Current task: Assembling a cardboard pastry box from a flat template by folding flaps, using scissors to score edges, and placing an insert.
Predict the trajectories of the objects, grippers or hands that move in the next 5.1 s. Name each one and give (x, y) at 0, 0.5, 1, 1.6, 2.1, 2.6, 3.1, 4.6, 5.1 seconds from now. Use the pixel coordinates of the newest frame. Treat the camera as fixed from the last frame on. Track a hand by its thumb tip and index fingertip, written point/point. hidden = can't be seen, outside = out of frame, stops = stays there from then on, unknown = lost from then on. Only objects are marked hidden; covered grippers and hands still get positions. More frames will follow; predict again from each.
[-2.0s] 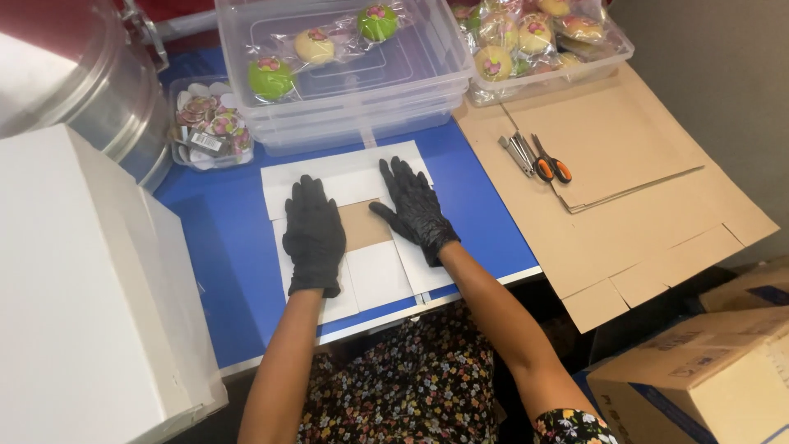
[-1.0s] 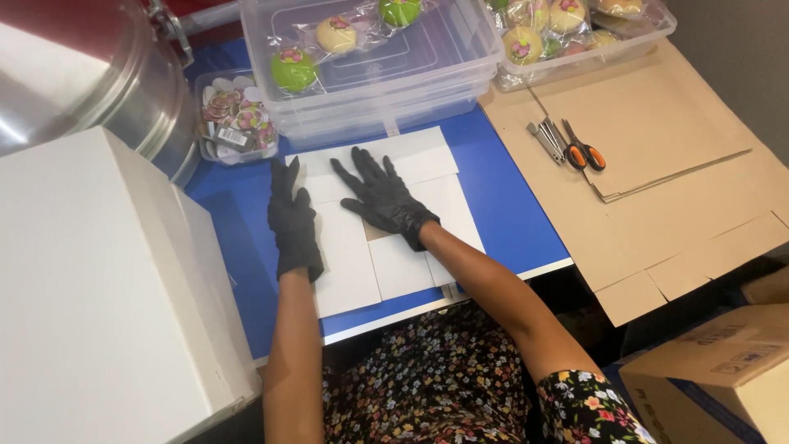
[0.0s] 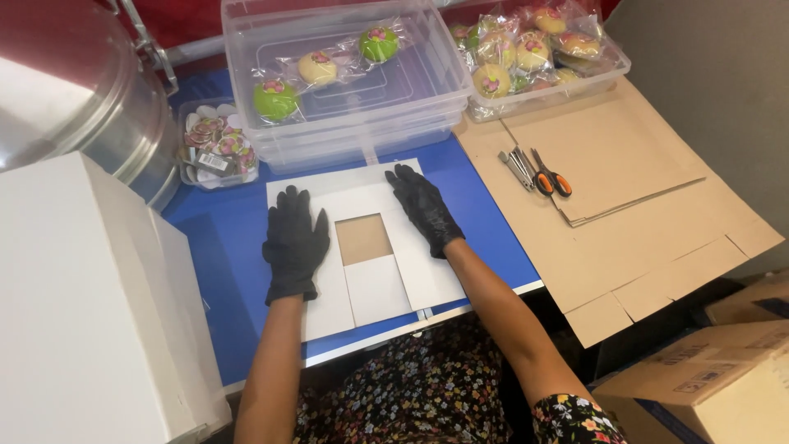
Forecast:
left hand: (318, 211)/(305, 187) (351, 214)/(327, 185) (355, 237)/(319, 203) (332, 234)/(318, 203) (311, 235)/(317, 210) (346, 227)/(329, 203) (339, 201)/(324, 182) (328, 212)/(305, 191) (319, 217)/(298, 197)
right hand: (396, 185)/(390, 169) (374, 209)/(380, 168) (388, 188)/(400, 155) (364, 276)/(378, 225) (328, 355)/(313, 299) (385, 209)/(396, 169) (375, 213)/(380, 172) (386, 194)/(398, 160) (389, 227)/(397, 188)

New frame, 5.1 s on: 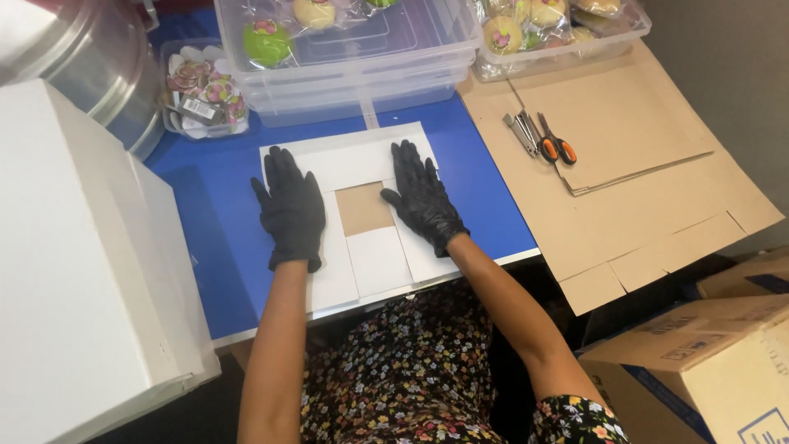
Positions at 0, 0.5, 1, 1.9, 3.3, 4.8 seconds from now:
left hand: (309, 176)/(287, 153) (303, 176)/(285, 154) (301, 194)/(308, 159) (348, 165)/(335, 165) (304, 166)/(297, 144) (295, 159)/(284, 142)
right hand: (382, 189)/(392, 148) (324, 290)/(328, 224) (331, 326)/(319, 281) (361, 159)/(365, 124) (345, 305)/(321, 255) (292, 204)/(286, 174)

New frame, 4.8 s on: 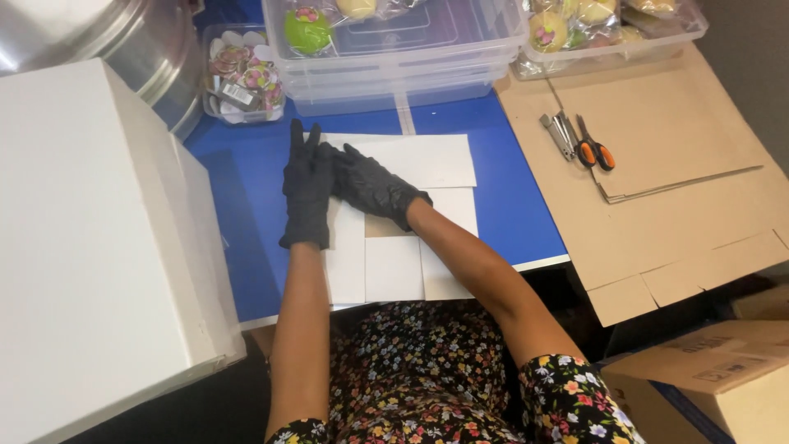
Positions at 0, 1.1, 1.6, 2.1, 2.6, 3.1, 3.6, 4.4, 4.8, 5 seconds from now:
white cardboard box template: (386, 215) (395, 216) (398, 218) (399, 218) (433, 209) (427, 217) (400, 211) stops
left hand: (328, 146)/(318, 128) (367, 162)/(359, 132) (369, 161)/(360, 132) (365, 160)/(356, 132) (381, 181)/(347, 167) (362, 205)/(334, 181) (349, 232)/(321, 211) (372, 162)/(371, 135) stops
right hand: (322, 189)/(318, 160) (423, 147)/(423, 115) (403, 230)/(396, 183) (409, 321)/(380, 269) (488, 250)/(464, 214) (508, 209)/(490, 181) (408, 168)/(424, 132) (384, 158)/(393, 126) (406, 152)/(426, 119) (426, 142)/(436, 111)

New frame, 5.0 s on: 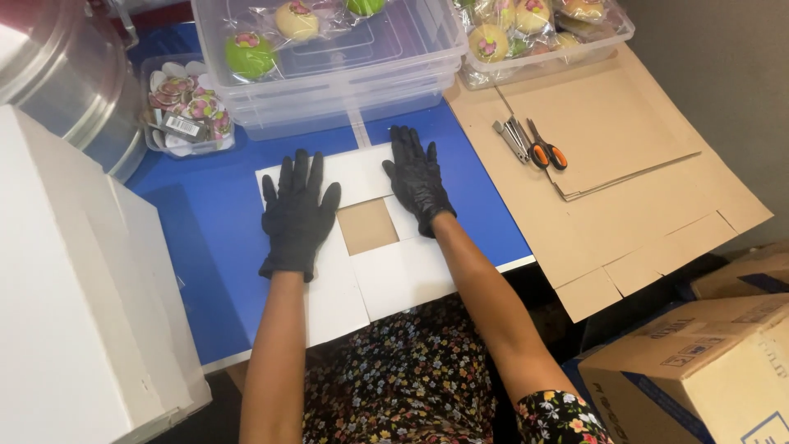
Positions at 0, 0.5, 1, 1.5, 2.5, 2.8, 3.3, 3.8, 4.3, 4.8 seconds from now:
left hand: (334, 184)/(323, 157) (349, 187)/(331, 158) (357, 192)/(331, 156) (354, 201)/(375, 177) (333, 177)/(313, 151) (329, 179)/(316, 151) (303, 178)/(285, 152) (324, 180)/(311, 149) (318, 179)/(302, 151) (345, 201)/(322, 172)
right hand: (383, 160)/(390, 129) (360, 180)/(356, 147) (404, 162)/(405, 131) (390, 192)/(382, 167) (361, 174)/(360, 141) (332, 185)/(332, 151) (372, 158)/(393, 127) (347, 184)/(345, 145) (365, 165)/(374, 131) (384, 161)/(392, 129)

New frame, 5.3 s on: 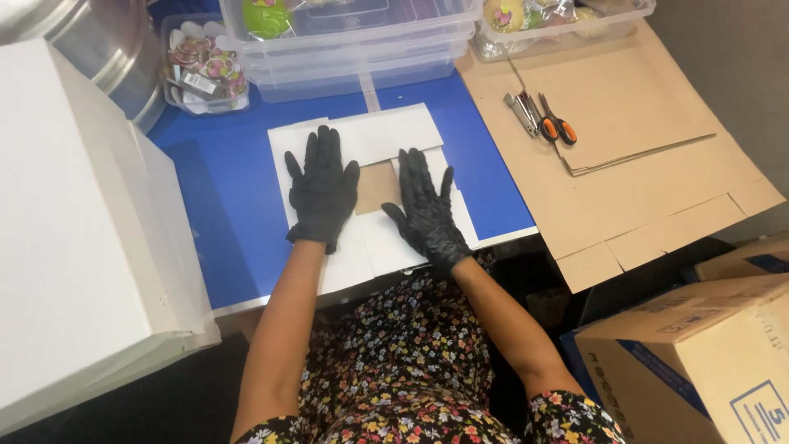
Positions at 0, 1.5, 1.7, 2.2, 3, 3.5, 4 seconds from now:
left hand: (354, 163)/(334, 134) (343, 133)/(312, 111) (328, 137)/(293, 115) (356, 153)/(324, 122) (361, 176)/(343, 144) (380, 226)/(354, 186) (349, 181)/(301, 147)
right hand: (380, 202)/(395, 155) (378, 127)/(407, 92) (393, 127)/(424, 96) (352, 159)/(349, 123) (398, 152)/(406, 115) (407, 227)/(425, 182) (419, 198)/(429, 146)

